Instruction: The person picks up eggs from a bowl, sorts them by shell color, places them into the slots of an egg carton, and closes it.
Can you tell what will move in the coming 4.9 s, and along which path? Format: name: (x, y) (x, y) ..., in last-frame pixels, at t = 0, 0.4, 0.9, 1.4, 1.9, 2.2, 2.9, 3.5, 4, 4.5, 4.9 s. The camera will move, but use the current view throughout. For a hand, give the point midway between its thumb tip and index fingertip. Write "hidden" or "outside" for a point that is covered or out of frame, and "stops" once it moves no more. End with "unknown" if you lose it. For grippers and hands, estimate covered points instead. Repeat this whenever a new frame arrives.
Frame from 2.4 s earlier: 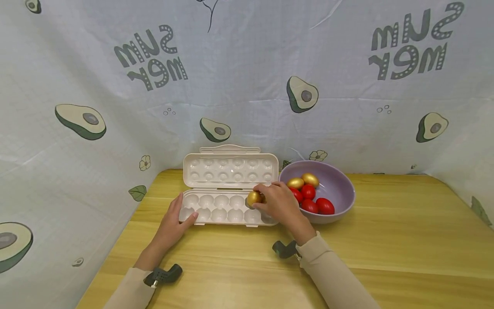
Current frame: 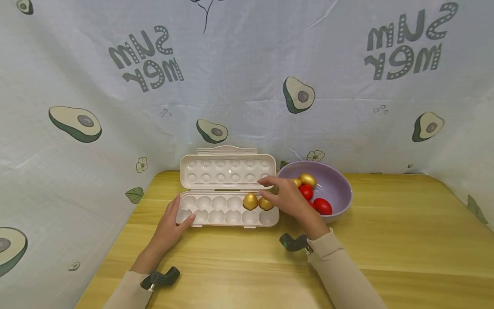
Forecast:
gold egg: (296, 182) (296, 182) (296, 182) (296, 182) (296, 182) (296, 182) (291, 184) (288, 186) (286, 189) stops
right hand: (268, 189) (273, 184) (285, 178) (296, 175) (300, 176) (301, 176) (299, 182) (298, 184) (295, 188) (294, 193) (295, 195)

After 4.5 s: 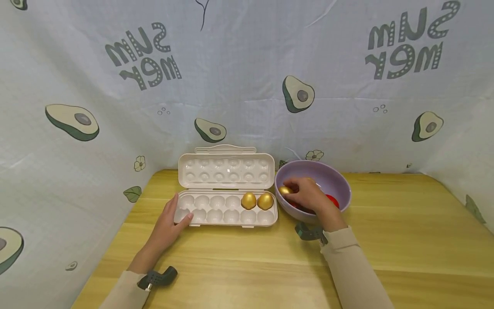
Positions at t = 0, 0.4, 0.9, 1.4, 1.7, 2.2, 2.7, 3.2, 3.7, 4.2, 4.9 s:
gold egg: (286, 191) (286, 191) (286, 191) (285, 188) (285, 186) (285, 183) (285, 179) (281, 176) (273, 176) (266, 177) (254, 178)
right hand: (292, 192) (294, 195) (293, 194) (292, 190) (291, 187) (292, 184) (295, 177) (290, 174) (282, 172) (276, 172) (263, 175)

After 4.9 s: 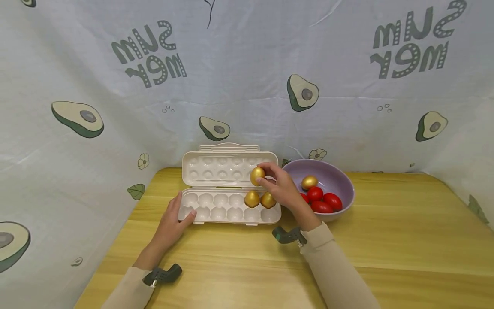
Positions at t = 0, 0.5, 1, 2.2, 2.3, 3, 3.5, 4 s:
gold egg: (258, 176) (254, 178) (245, 185) (239, 195) (239, 195) (237, 196) (236, 199) (236, 200)
right hand: (267, 174) (261, 175) (252, 184) (246, 195) stops

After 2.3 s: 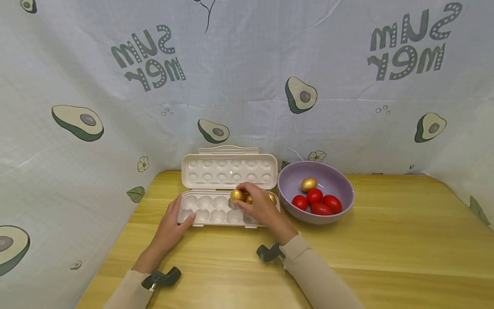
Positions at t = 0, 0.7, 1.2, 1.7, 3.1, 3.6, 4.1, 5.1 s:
right hand: (245, 197) (243, 198) (244, 198) (243, 198) (257, 183) (268, 177) (282, 172) (306, 169)

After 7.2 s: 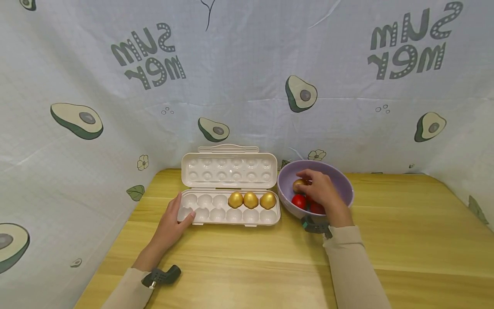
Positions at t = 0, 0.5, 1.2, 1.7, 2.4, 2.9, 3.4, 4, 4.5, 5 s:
gold egg: (299, 185) (296, 187) (295, 188) (294, 188) (295, 188) (295, 186) (295, 185) (296, 182) (295, 180) (291, 179)

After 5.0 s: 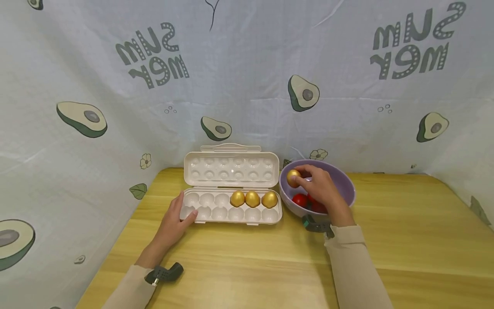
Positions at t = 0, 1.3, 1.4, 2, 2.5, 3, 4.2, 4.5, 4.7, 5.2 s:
gold egg: (293, 178) (276, 174) (273, 175) (262, 177) (252, 178) (240, 179) (229, 186) (226, 189) (225, 191) (223, 193)
right hand: (304, 175) (285, 172) (283, 173) (271, 175) (260, 176) (248, 176) (236, 184) (232, 188) (232, 190) (230, 192)

